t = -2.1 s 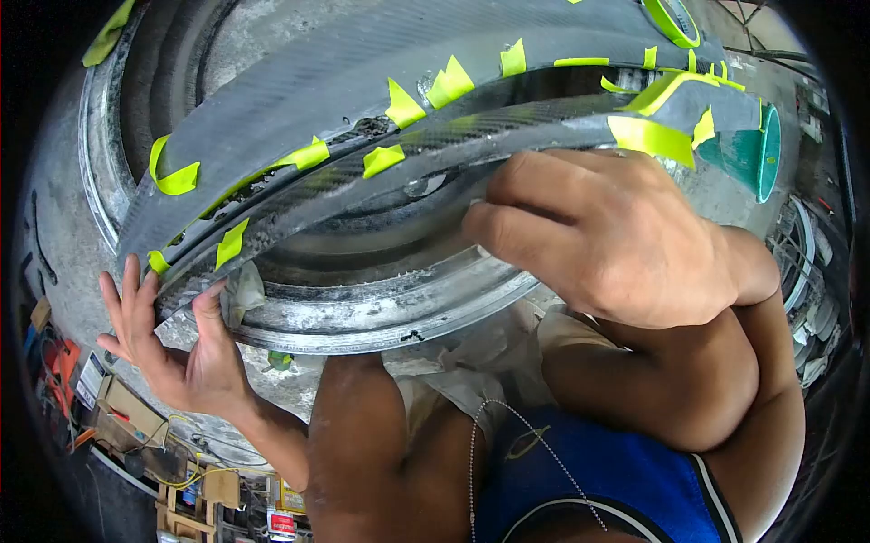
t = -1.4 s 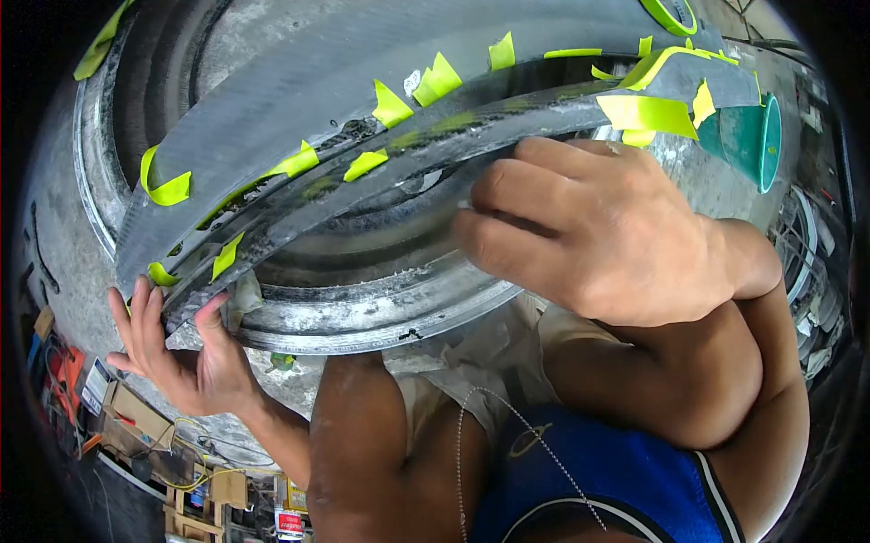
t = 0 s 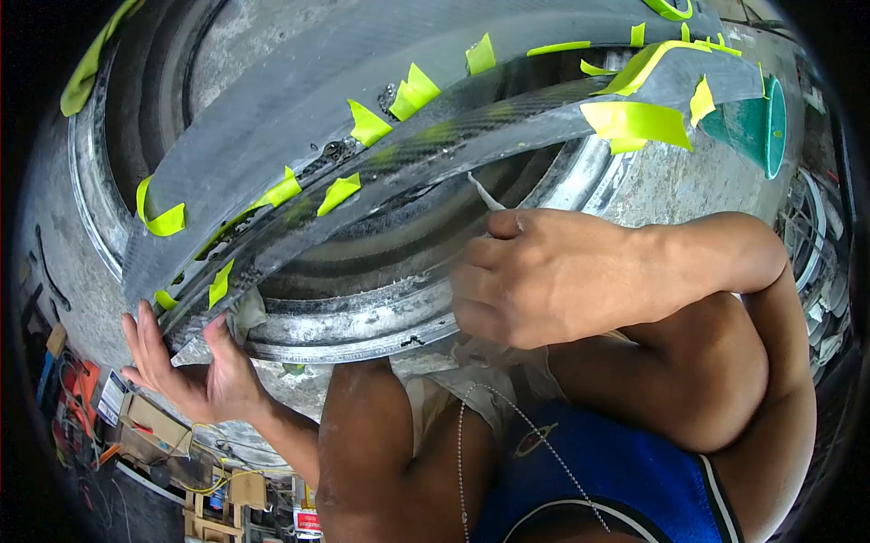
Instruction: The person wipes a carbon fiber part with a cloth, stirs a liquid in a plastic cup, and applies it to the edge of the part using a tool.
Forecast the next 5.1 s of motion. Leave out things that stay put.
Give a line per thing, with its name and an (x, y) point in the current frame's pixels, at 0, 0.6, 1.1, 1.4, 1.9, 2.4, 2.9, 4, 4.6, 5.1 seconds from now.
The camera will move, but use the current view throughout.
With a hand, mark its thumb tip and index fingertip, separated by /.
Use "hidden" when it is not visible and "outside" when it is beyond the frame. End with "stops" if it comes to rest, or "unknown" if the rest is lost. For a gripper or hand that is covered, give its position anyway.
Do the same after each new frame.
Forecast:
small white wiping cloth: (489, 201) (489, 199) (487, 196) (489, 195) (490, 193) (490, 195) (487, 194) (477, 195) (476, 188) (476, 186)
right hand: (503, 307)/(501, 293) (504, 301)/(500, 289) (499, 297)/(490, 282) (507, 294)/(504, 283) (500, 291)/(492, 277) (508, 292)/(501, 280) (507, 295)/(499, 278) (502, 284)/(491, 273) (499, 281)/(488, 268) (497, 277)/(485, 267)

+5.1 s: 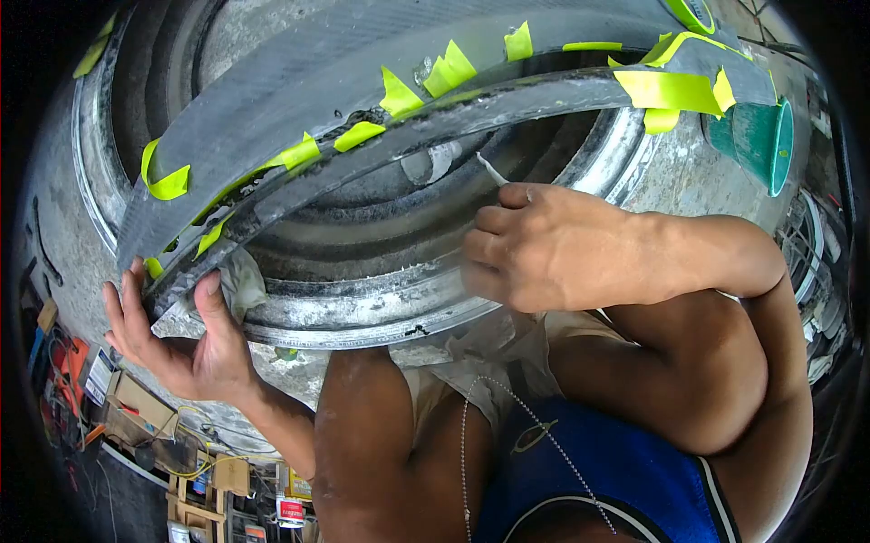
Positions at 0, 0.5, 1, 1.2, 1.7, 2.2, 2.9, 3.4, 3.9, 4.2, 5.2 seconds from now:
taped carbon fiber part: (405, 125) (415, 140) (412, 135) (404, 134) (401, 139) (399, 137) (385, 117) (391, 143) (403, 146) (405, 147) (436, 129)
small white wiping cloth: (496, 175) (502, 179) (499, 175) (498, 172) (504, 171) (508, 172) (506, 172) (516, 176) (528, 182) (534, 180) (570, 188)
left hand: (196, 259)/(130, 268) (217, 279)/(137, 290) (207, 270)/(136, 282) (209, 264)/(138, 271) (208, 269)/(145, 272) (209, 273)/(154, 277) (204, 269)/(151, 276) (209, 273)/(155, 277) (212, 277)/(161, 286) (213, 276)/(158, 287) (198, 267)/(145, 272)
right hand: (511, 269)/(499, 258) (511, 267)/(502, 255) (510, 266)/(499, 255) (514, 270)/(501, 258) (511, 269)/(498, 257) (506, 268)/(496, 259) (493, 278)/(485, 259) (518, 315)/(520, 298) (525, 311)/(524, 294) (521, 296)/(481, 285) (582, 199)/(585, 108)

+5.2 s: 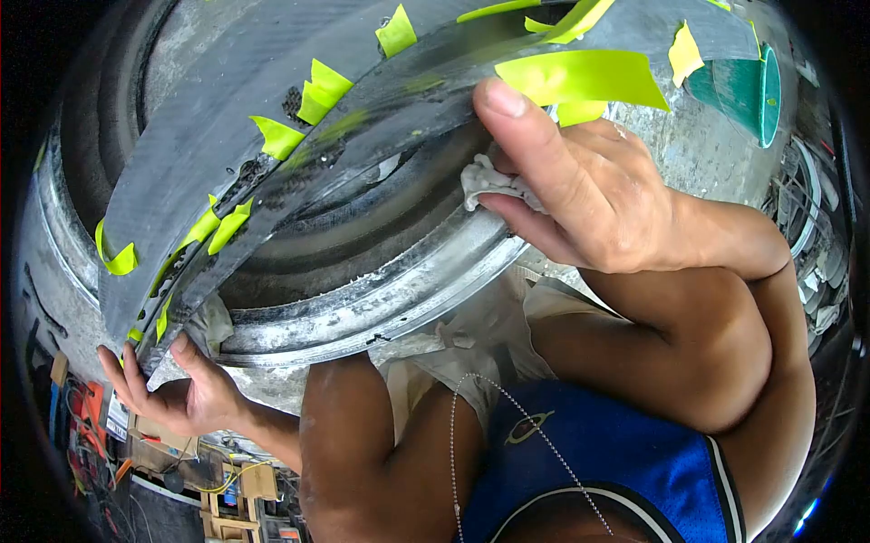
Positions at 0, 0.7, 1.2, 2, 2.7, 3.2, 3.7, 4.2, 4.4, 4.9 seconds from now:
taped carbon fiber part: (310, 163) (215, 218) (174, 279) (143, 350) (212, 412) stops
small white wiping cloth: (492, 183) (501, 184) (507, 172) (496, 190) outside (292, 507) (202, 342) (210, 360) stops
small green plastic cup: (281, 359) (281, 359) (281, 359) (281, 359) (281, 359) (281, 359) (281, 359) (281, 359) (281, 359) (282, 339)
flat metal tool with taped handle: hidden hidden hidden hidden hidden (288, 375) (288, 375) (288, 375) (288, 375) (284, 346)
left hand: (162, 324)/(122, 339) (174, 318)/(115, 341) (181, 323)/(100, 372) (149, 403)/(126, 419) outside (287, 518)/(262, 499) (199, 345)/(188, 339) (244, 389)/(228, 376) (289, 343)/(287, 342) (279, 320)/(273, 336)
right hand: (521, 186)/(478, 89) (503, 184)/(471, 72) (503, 178)/(486, 56) (496, 198)/(464, 111) unknown

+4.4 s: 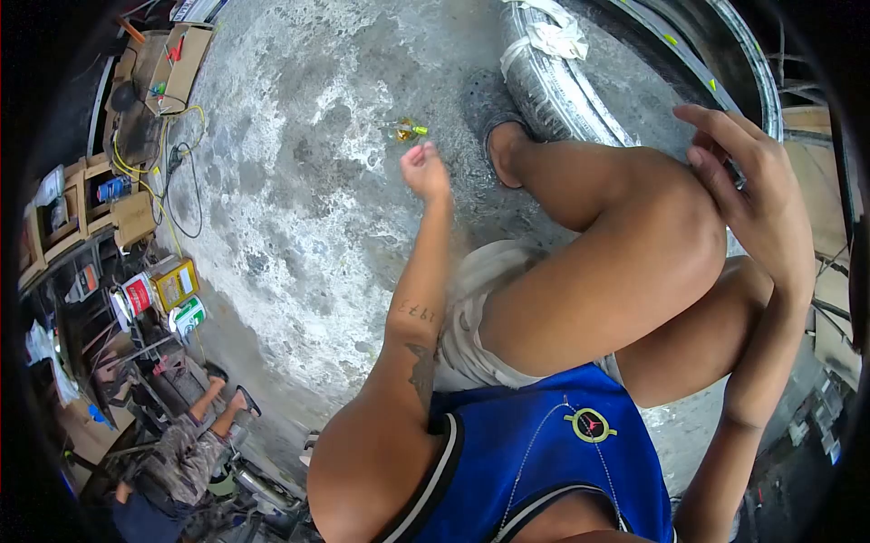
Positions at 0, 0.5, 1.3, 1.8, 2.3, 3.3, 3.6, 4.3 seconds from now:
small green plastic cup: (406, 130) (401, 135) (397, 130) (444, 45) (544, 23) (404, 62) (388, 68) outside
flat metal tool with taped handle: (420, 130) (418, 132) (413, 121) (491, 51) (686, 80) (729, 182) (732, 176) hidden
left hand: (431, 133)/(418, 135) (425, 126)/(393, 129) (418, 119)/(393, 120) (488, 60)/(452, 36) (587, 63)/(540, 19) (426, 60)/(399, 55) (412, 64)/(385, 65) outside
right hand: (699, 146)/(687, 111) (706, 159)/(700, 134) (699, 157)/(692, 136) (588, 82)/(613, 27) (601, 48)/(631, 29) (755, 211)/(762, 201) (762, 205)/(768, 193) (816, 298)/(826, 288)

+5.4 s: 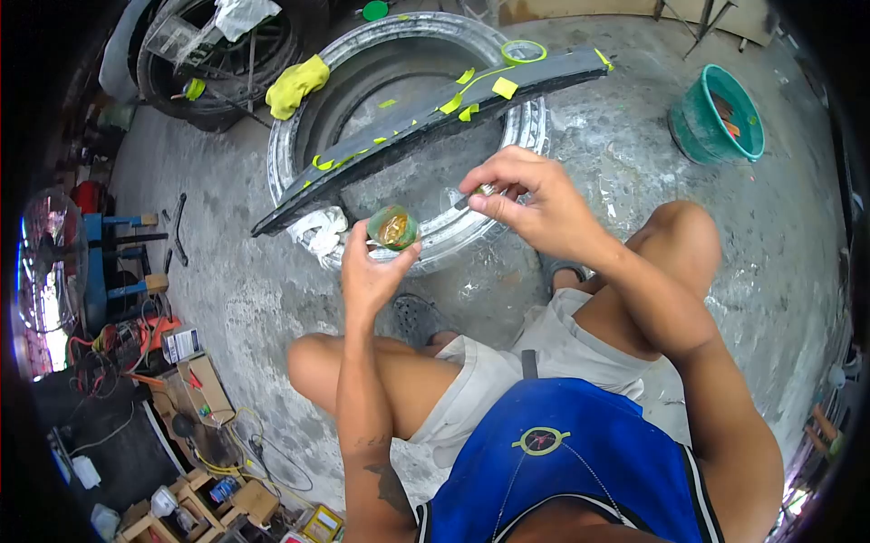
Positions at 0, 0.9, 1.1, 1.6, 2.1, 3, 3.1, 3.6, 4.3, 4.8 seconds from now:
small green plastic cup: (391, 228) (432, 212) (428, 212) (428, 214) (429, 215) (430, 200) (437, 194) (422, 169) (405, 167) (409, 170)
flat metal tool with taped handle: (472, 197) (497, 166) (492, 157) (460, 191) (464, 193) (452, 179) (445, 178) (426, 133) (401, 113) (406, 114)
left hand: (416, 241)/(387, 218) (446, 232)/(418, 203) (441, 230)/(413, 200) (431, 227)/(408, 194) (435, 225)/(409, 192) (442, 214)/(410, 190) (449, 210)/(415, 184) (433, 180)/(402, 157) (422, 182)/(393, 164) (424, 183)/(397, 170)
right hand: (473, 201)/(468, 185) (487, 156)/(477, 144) (489, 155)/(481, 147) (481, 185)/(465, 170) (486, 173)/(469, 152) (463, 174)/(456, 159) (449, 182)/(448, 168) (428, 114)/(430, 111) (410, 80)/(411, 85) (410, 86)/(413, 90)

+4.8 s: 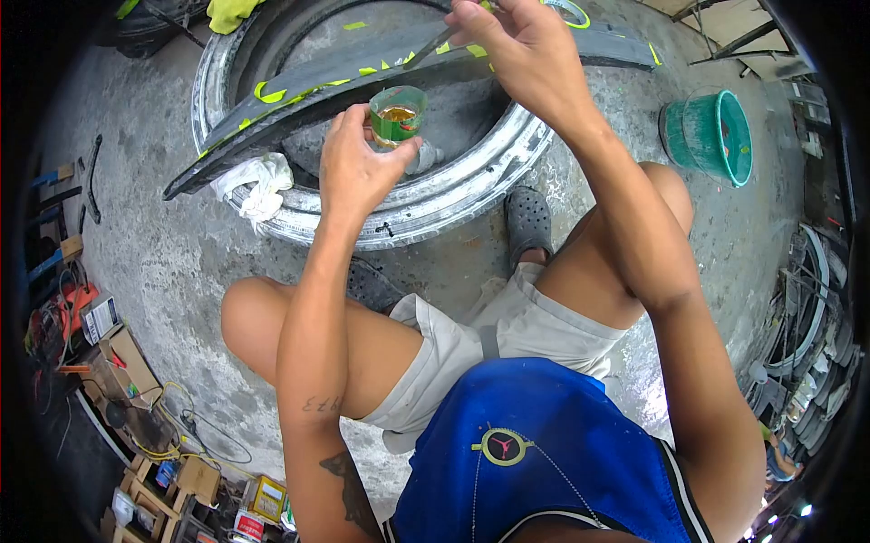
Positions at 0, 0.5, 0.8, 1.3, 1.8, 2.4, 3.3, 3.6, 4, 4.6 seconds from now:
small green plastic cup: (396, 117) (399, 127) (400, 127) (403, 129) (406, 131) (410, 131) (413, 126) (404, 117) (398, 127) (401, 129)
flat metal tool with taped handle: (435, 45) (438, 41) (434, 46) (449, 42) (453, 42) (450, 42) (523, 69) (507, 93) (483, 86) (489, 91)
left hand: (414, 138)/(377, 114) (416, 148)/(381, 118) (416, 149)/(380, 118) (418, 152)/(383, 122) (421, 151)/(385, 125) (428, 153)/(390, 126) (428, 150)/(393, 121) (420, 145)/(383, 119) (415, 156)/(376, 126) (416, 158)/(377, 131)
right hand: (460, 8)/(458, 14) (467, 8)/(466, 13) (460, 11)/(457, 17) (482, 5)/(475, 10) (488, 7)/(482, 11) (477, 9)/(472, 14) (569, 68)/(564, 56) (534, 122)/(539, 91) (499, 116)/(510, 87) (504, 115)/(513, 95)

